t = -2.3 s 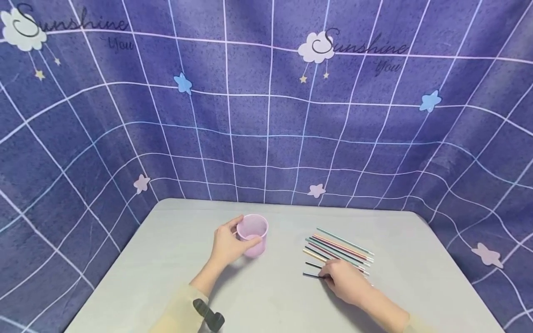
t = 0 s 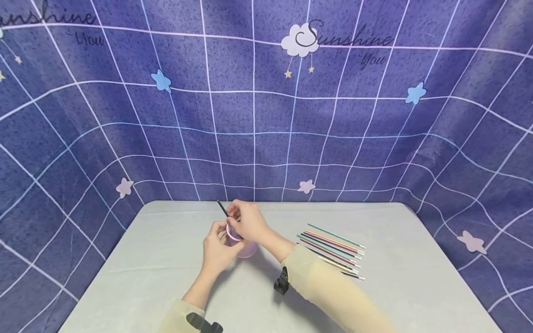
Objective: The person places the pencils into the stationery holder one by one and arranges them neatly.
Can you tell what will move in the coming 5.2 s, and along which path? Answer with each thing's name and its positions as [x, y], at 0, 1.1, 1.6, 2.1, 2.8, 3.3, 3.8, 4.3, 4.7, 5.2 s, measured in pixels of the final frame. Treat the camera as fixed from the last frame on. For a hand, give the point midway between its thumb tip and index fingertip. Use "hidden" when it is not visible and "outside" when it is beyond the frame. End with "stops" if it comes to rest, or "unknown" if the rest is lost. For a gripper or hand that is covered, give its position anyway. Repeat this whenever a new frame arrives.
green pencil: [336, 235] [336, 235] [336, 235] [336, 235] [331, 225] [307, 201] [268, 185] [244, 200] [237, 215] [233, 218]
right hand: [223, 216] [241, 203] [288, 192] [318, 223] [322, 225] [299, 198] [262, 184] [238, 198] [233, 213] [229, 216]

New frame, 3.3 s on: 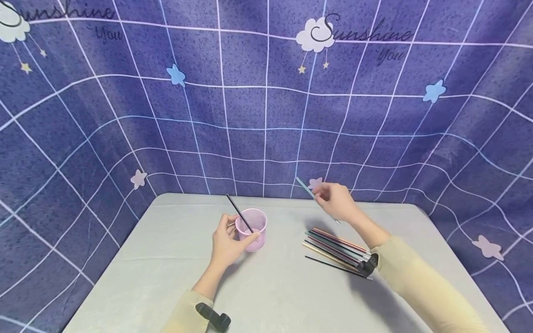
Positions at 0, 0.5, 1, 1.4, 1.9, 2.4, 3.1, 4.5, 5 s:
green pencil: [317, 199] [279, 181] [254, 195] [246, 210] [243, 213] stops
right hand: [308, 196] [273, 180] [248, 194] [243, 208] [239, 211] [240, 211] [280, 197] [325, 231] [323, 236]

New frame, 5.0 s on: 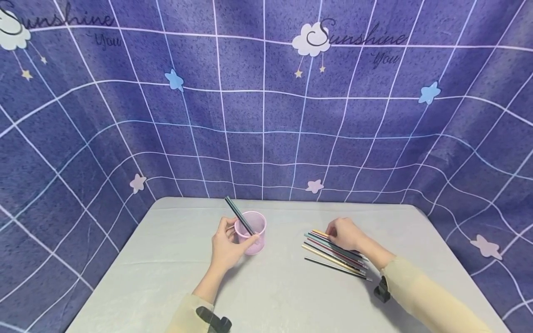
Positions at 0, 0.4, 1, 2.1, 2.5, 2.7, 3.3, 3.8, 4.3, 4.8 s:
yellow pencil: [340, 240] [336, 229] [316, 206] [254, 200] [249, 212] [247, 214] [242, 214] stops
right hand: [322, 237] [320, 224] [301, 197] [249, 193] [242, 207] [239, 209] [235, 209] [256, 200] [294, 198] [318, 208]

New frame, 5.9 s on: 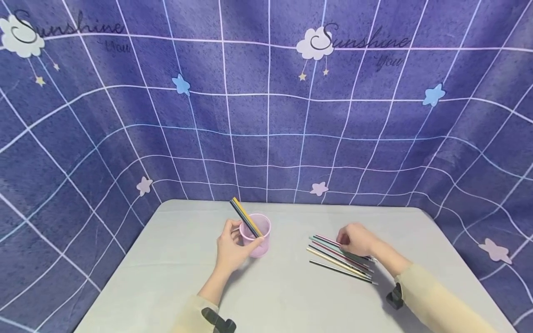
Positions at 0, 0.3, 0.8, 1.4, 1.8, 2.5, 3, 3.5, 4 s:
red pencil: [344, 248] [342, 247] [340, 246] [318, 200] [284, 185] [255, 208] [250, 214] stops
right hand: [334, 246] [334, 247] [334, 249] [310, 202] [277, 188] [250, 206] [245, 212] [245, 215] [251, 208]

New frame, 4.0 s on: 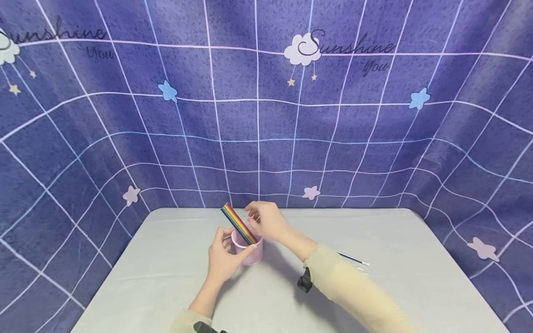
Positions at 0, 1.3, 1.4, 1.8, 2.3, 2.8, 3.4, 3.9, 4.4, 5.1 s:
dark teal pencil: [343, 255] [343, 255] [343, 255] [343, 255] [335, 253] [327, 224] [289, 201] [250, 203] [236, 227] [232, 228]
right hand: [243, 214] [316, 222] [318, 226] [317, 242] [317, 246] [312, 216] [279, 193] [244, 197] [230, 218] [226, 222]

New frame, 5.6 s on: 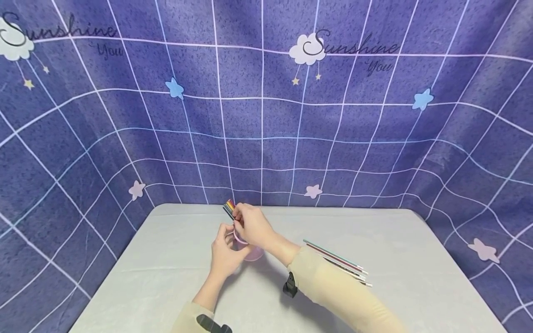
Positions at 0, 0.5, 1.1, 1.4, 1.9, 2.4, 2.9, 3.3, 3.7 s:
right hand: [229, 218] [232, 218] [271, 197] [294, 201] [310, 212] [314, 225] [313, 244] stops

